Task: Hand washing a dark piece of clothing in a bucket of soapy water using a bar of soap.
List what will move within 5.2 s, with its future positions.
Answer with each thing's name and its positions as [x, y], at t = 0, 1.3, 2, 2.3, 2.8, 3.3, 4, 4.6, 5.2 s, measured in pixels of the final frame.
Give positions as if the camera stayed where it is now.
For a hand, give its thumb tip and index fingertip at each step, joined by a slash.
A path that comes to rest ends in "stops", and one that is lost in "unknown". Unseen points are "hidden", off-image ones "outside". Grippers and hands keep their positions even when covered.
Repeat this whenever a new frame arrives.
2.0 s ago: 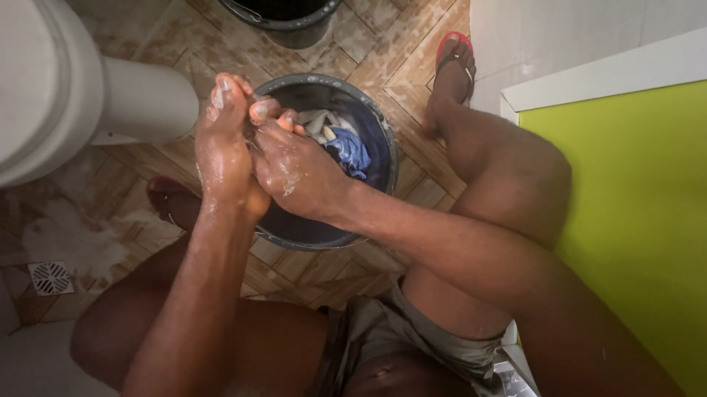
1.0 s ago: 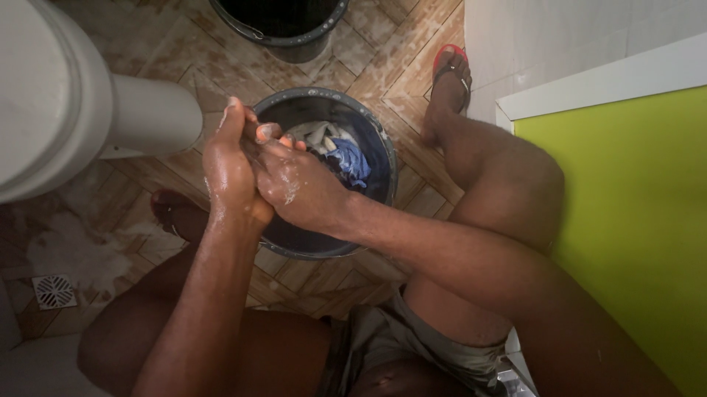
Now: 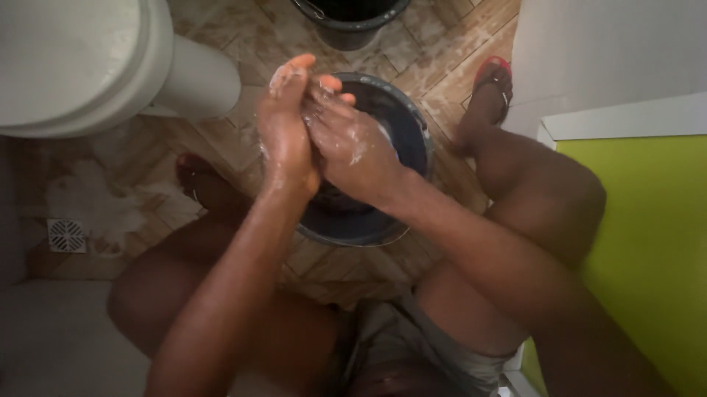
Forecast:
left hand: [302, 75]/[311, 58] [260, 53]/[298, 90] [275, 54]/[283, 96] [283, 56]/[287, 98] [288, 57]/[291, 95] [291, 58]/[291, 97] [294, 59]/[294, 97] [289, 58]/[295, 96] [332, 80]/[334, 77]
right hand: [316, 135]/[299, 113] [314, 147]/[301, 126] [304, 152]/[294, 121] [307, 151]/[296, 117] [307, 151]/[298, 123] [312, 151]/[296, 121] [312, 153]/[300, 122] [313, 153]/[299, 125] [305, 143]/[302, 78]

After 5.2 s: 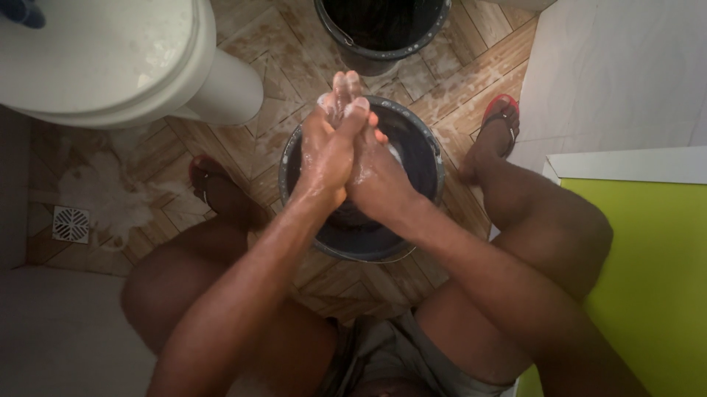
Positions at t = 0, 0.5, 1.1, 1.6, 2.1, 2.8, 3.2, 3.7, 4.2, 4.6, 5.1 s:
dark wet garment: [351, 215] [351, 215] [351, 215] [351, 215] [351, 215] [351, 215] [351, 215] [343, 168] [354, 187] [364, 153] [397, 246]
left hand: [363, 104]/[364, 101] [324, 74]/[335, 113] [286, 69]/[322, 94] [264, 79]/[345, 67] [302, 96]/[383, 86] [453, 182]/[440, 111] [351, 93]/[360, 110] [340, 177]/[324, 174] [345, 176]/[339, 180] [348, 111]/[339, 117] [356, 109]/[355, 101]
right hand: [330, 157]/[337, 99] [338, 172]/[327, 150] [342, 166]/[326, 160] [397, 111]/[395, 96] [338, 162]/[309, 165] [395, 105]/[375, 91] [344, 158]/[345, 154] [357, 179]/[359, 168] [350, 176]/[353, 174] [373, 123]/[376, 121] [415, 97]/[424, 75]

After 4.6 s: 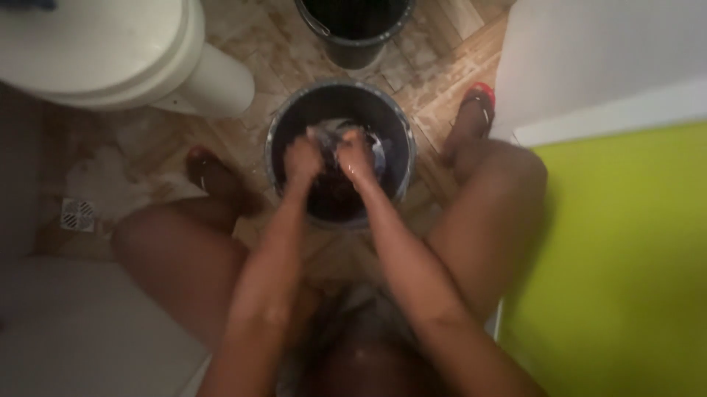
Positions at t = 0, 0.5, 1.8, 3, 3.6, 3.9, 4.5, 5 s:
dark wet garment: [333, 176] [359, 263] [341, 217] [349, 230] [343, 244] [319, 288] [331, 294] [328, 296]
left hand: [314, 136]/[308, 142] [313, 142]/[313, 133] [308, 171]/[326, 169] [332, 164]/[343, 164] [328, 151]/[342, 159] [269, 144]/[302, 154] [281, 159]/[317, 141] [282, 162]/[318, 142]
right hand: [340, 143]/[343, 140] [362, 125]/[368, 101] [324, 145]/[340, 145] [330, 145]/[345, 136] [338, 166]/[341, 148] [308, 216]/[301, 162] [319, 209]/[307, 167] [321, 203]/[310, 164]

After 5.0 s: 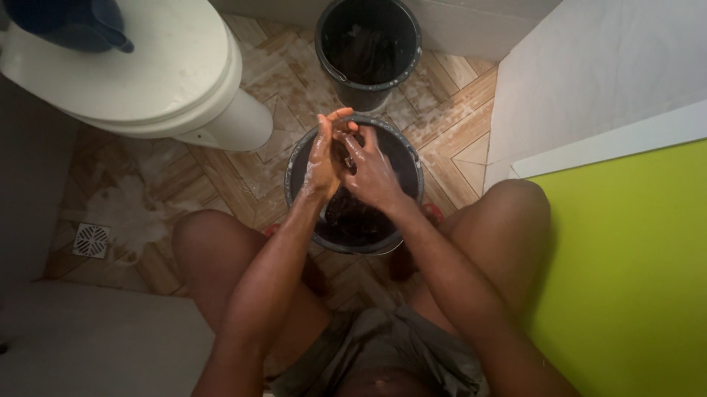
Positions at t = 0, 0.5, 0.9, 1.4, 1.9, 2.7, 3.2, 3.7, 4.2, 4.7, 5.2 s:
dark wet garment: [348, 198] [356, 193] [352, 185] [358, 201] [341, 187] [350, 200] [351, 197] [371, 191] [372, 186] [359, 197] [349, 185]
left hand: [317, 118]/[349, 112] [275, 114]/[334, 99] [349, 146]/[373, 158] [363, 154]/[358, 163] [321, 134]/[331, 145] [353, 156]/[353, 162] [355, 162]/[362, 170] [362, 159]/[370, 167] [362, 143]/[359, 140] [338, 158]/[344, 163] [356, 169]/[349, 175]
right hand: [340, 170]/[338, 131] [363, 134]/[368, 124] [330, 187]/[340, 189] [365, 145]/[367, 150] [328, 166]/[332, 168] [350, 159]/[354, 155] [346, 157]/[352, 148] [369, 131]/[380, 134] [379, 132]/[390, 134] [361, 158]/[363, 167] [352, 143]/[361, 141]

